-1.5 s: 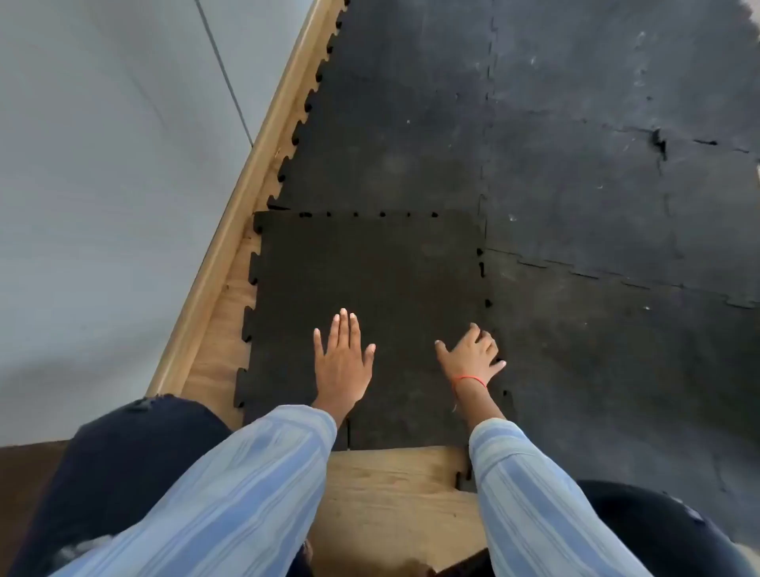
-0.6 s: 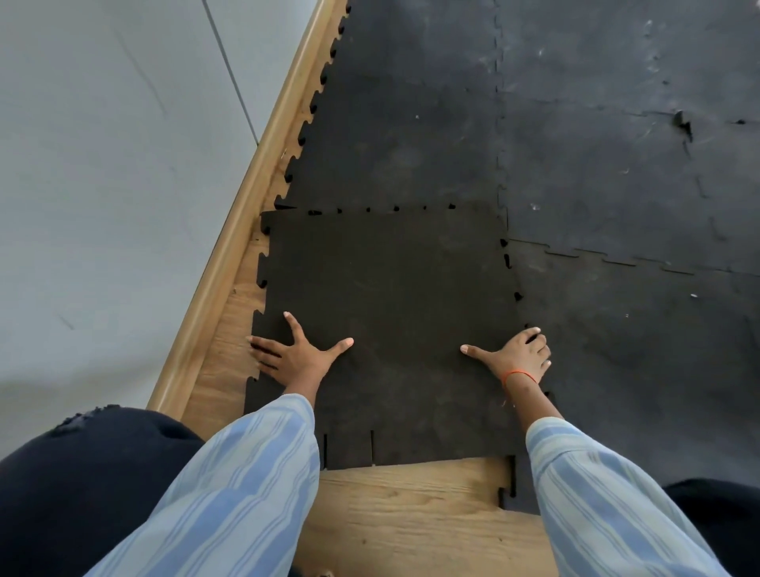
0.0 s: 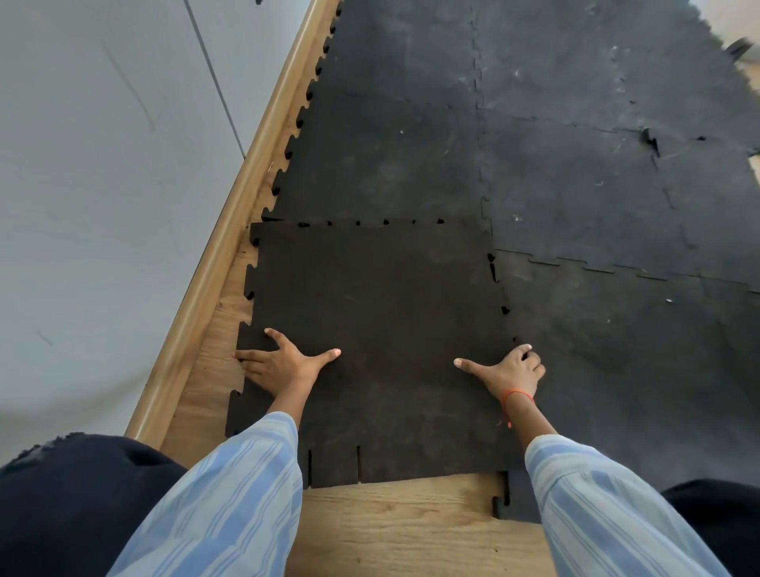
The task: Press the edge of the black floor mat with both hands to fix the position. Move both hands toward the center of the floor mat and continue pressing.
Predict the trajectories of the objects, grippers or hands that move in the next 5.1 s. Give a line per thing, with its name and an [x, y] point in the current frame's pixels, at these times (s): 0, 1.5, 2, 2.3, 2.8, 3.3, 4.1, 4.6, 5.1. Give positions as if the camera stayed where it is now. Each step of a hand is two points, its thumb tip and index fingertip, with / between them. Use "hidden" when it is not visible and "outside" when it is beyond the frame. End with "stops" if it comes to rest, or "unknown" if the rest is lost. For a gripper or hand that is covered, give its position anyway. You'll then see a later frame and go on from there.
black interlocking floor mat tile: [372, 343] [360, 355] [359, 356] [360, 355] [360, 351] [356, 348] stops
left hand: [339, 348]/[266, 327] [317, 351]/[239, 334] [317, 353]/[243, 332] [357, 360]/[285, 333] [404, 374]/[354, 342] [400, 375]/[351, 343] [400, 374]/[351, 345] [399, 372]/[353, 344] [410, 372]/[362, 342]
right hand: [457, 359]/[533, 349] [451, 384]/[515, 382] [450, 393]/[517, 394] [448, 399]/[510, 395] [449, 408]/[505, 396] [449, 404]/[497, 392] [447, 400]/[487, 388] [446, 403]/[499, 392] [446, 410]/[502, 399]

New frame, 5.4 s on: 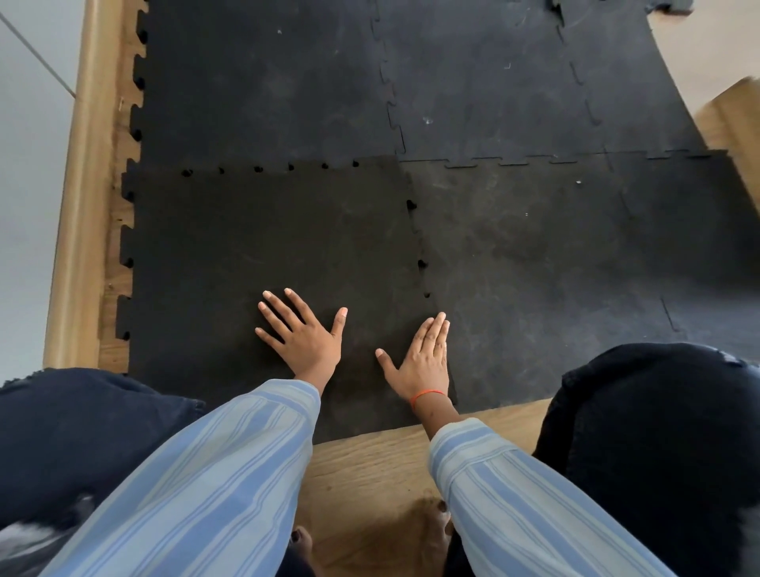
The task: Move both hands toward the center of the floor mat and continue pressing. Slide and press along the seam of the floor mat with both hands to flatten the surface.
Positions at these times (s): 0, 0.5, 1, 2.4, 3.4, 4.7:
left hand: [343, 311]/[286, 293] [344, 307]/[288, 290] [343, 309]/[288, 292] [346, 296]/[292, 274] [328, 289]/[298, 214] [327, 252]/[302, 172]
right hand: [381, 347]/[433, 318] [380, 329]/[432, 298] [407, 356]/[450, 337] [372, 276]/[411, 245] [364, 272]/[413, 233] [343, 204]/[378, 169]

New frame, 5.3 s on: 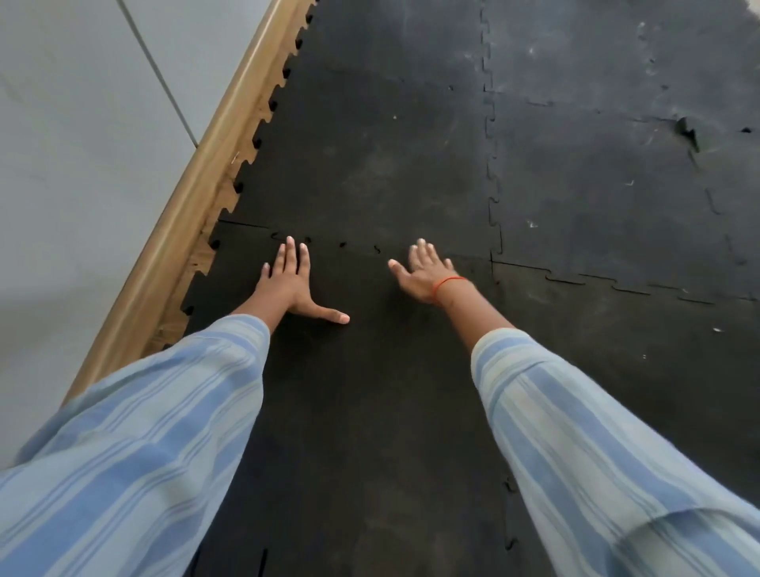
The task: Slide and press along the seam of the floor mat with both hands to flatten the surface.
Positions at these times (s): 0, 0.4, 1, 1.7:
left hand: [348, 320]/[299, 243] [344, 317]/[305, 241] [344, 316]/[340, 233] [327, 293]/[262, 235]
right hand: [387, 264]/[414, 247] [362, 267]/[377, 250] [364, 269]/[387, 249] [440, 286]/[477, 262]

